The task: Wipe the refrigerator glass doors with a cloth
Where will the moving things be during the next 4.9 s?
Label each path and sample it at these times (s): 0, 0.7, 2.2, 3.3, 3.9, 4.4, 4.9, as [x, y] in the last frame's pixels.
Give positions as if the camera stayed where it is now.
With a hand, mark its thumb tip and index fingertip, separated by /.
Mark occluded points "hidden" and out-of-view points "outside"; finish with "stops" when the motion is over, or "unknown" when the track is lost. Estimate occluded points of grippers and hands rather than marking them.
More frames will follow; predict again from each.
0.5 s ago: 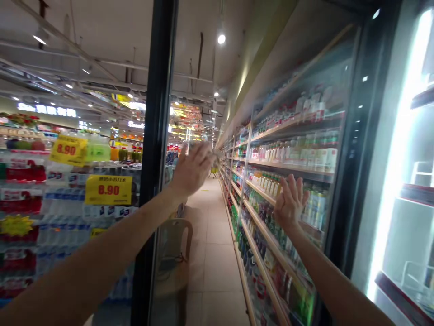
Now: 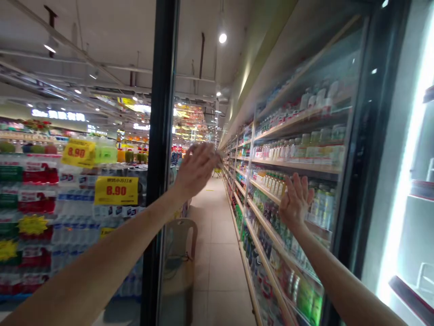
patterned light-colored cloth: [209, 157] [243, 212] [208, 257] [230, 188] [239, 183] [268, 229] [260, 248]
left hand: [212, 170]/[222, 159] [239, 221]/[249, 214] [204, 266]/[215, 259] [223, 207]/[225, 183] [218, 202]/[221, 183] [218, 229]/[224, 213] [217, 249]/[226, 234]
right hand: [285, 192]/[285, 177] [285, 192]/[286, 177] [286, 192]/[286, 178] [220, 205]/[217, 190] [247, 188]/[243, 172] [272, 241]/[272, 224] [269, 260]/[268, 242]

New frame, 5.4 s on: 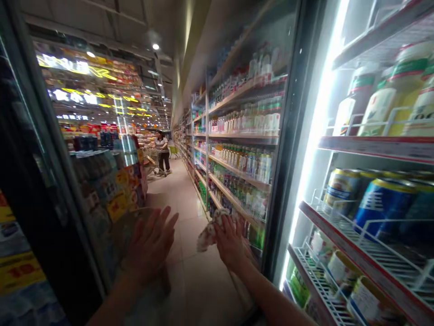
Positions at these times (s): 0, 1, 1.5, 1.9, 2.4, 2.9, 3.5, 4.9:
patterned light-colored cloth: [213, 229] [206, 236] [202, 221] [217, 204] [256, 170] [266, 180] [228, 186] [266, 174]
left hand: [172, 232]/[177, 216] [168, 233]/[173, 218] [167, 230]/[173, 214] [169, 230]/[175, 214] [170, 232]/[175, 216] [154, 219]/[151, 200] stops
right hand: [223, 236]/[215, 222] [211, 245]/[206, 229] [207, 225]/[200, 213] [218, 207]/[224, 191] [248, 180]/[253, 164] [254, 183]/[261, 170] [223, 199]/[222, 182] [257, 177]/[262, 164]

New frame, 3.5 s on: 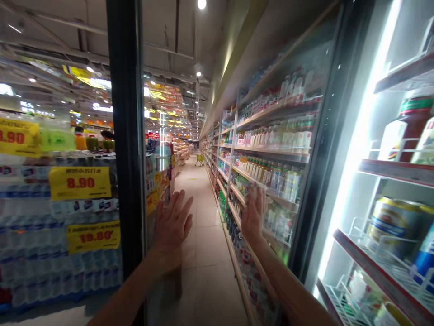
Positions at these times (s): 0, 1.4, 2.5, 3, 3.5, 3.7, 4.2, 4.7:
patterned light-colored cloth: [255, 196] [294, 190] [285, 194] [292, 197] [292, 205] [250, 199] [251, 172] [262, 160]
left hand: [191, 214]/[193, 198] [191, 215]/[193, 198] [190, 214]/[193, 198] [191, 214]/[193, 198] [190, 214]/[193, 198] [190, 214]/[192, 198] [192, 202]/[194, 185] [191, 196]/[192, 179]
right hand: [248, 207]/[250, 191] [284, 192]/[291, 179] [274, 199]/[282, 186] [282, 201]/[290, 188] [281, 210]/[290, 197] [248, 211]/[242, 200] [250, 186]/[243, 173] [258, 172]/[259, 155]

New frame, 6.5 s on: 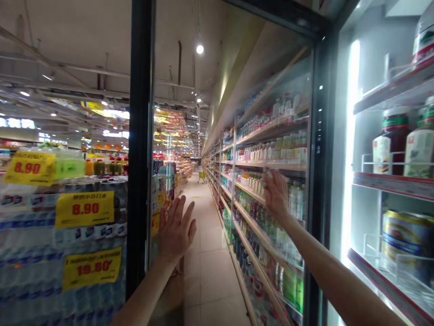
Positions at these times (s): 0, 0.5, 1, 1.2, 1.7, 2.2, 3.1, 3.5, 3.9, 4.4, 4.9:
patterned light-colored cloth: [271, 179] [240, 196] [252, 209] [286, 199] [274, 202] [238, 164] [224, 175] [209, 190] [220, 175] [198, 244] [200, 265]
left hand: [193, 218]/[194, 202] [193, 218]/[194, 202] [193, 219]/[194, 203] [193, 219]/[195, 203] [194, 220]/[195, 203] [190, 220]/[194, 203] [176, 221]/[178, 205] [201, 213]/[203, 195] [226, 185]/[225, 171] [195, 256]/[203, 243] [192, 280]/[203, 269]
right hand: [267, 190]/[264, 176] [241, 208]/[231, 197] [253, 223]/[244, 213] [278, 210]/[283, 195] [265, 217]/[269, 202] [235, 182]/[231, 166] [228, 192]/[217, 179] [218, 211]/[216, 190] [251, 184]/[256, 166] [242, 188]/[247, 171] [242, 192]/[245, 174]

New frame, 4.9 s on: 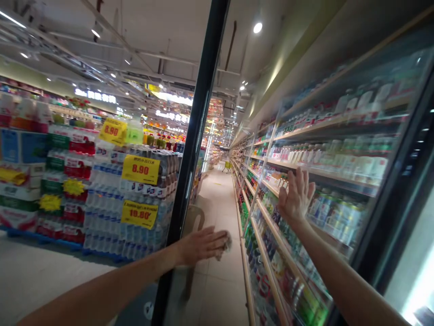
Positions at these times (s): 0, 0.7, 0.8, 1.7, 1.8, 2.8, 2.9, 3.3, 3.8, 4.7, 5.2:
patterned light-colored cloth: [223, 242] [229, 187] [242, 233] [265, 198] [263, 218] [268, 175] [257, 144] [257, 178] [235, 173] [238, 147] [246, 154]
left hand: [214, 251]/[225, 247] [226, 205]/[235, 194] [232, 235]/[245, 232] [259, 213]/[272, 204] [259, 223]/[272, 217] [261, 187]/[275, 177] [256, 161]/[266, 148] [250, 189]/[262, 180] [229, 192]/[240, 181] [239, 164]/[247, 146] [245, 167]/[256, 151]
right hand: [281, 188]/[290, 170] [283, 194]/[288, 176] [287, 198]/[289, 180] [294, 199]/[299, 181] stops

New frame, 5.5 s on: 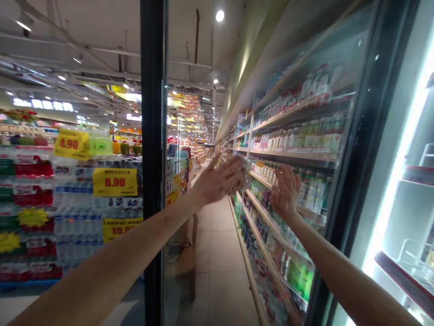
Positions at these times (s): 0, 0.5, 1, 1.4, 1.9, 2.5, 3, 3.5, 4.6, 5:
patterned light-colored cloth: [239, 171] [250, 160] [243, 151] [252, 162] [218, 132] [224, 157] [261, 157] [261, 200] [314, 235] [289, 228]
left hand: [232, 184]/[246, 172] [246, 174]/[256, 162] [241, 169]/[252, 155] [248, 176]/[259, 165] [220, 147]/[227, 131] [222, 165]/[229, 146] [232, 167]/[235, 144] [237, 179]/[240, 155] [235, 200]/[246, 183] [233, 203]/[242, 188]
right hand: [274, 186]/[276, 168] [276, 187]/[278, 170] [275, 187]/[277, 169] [275, 187]/[277, 170] [274, 187]/[277, 170] [272, 185]/[275, 168] [257, 171]/[254, 156] [261, 210]/[256, 198] [300, 237]/[315, 225] [276, 237]/[279, 222]

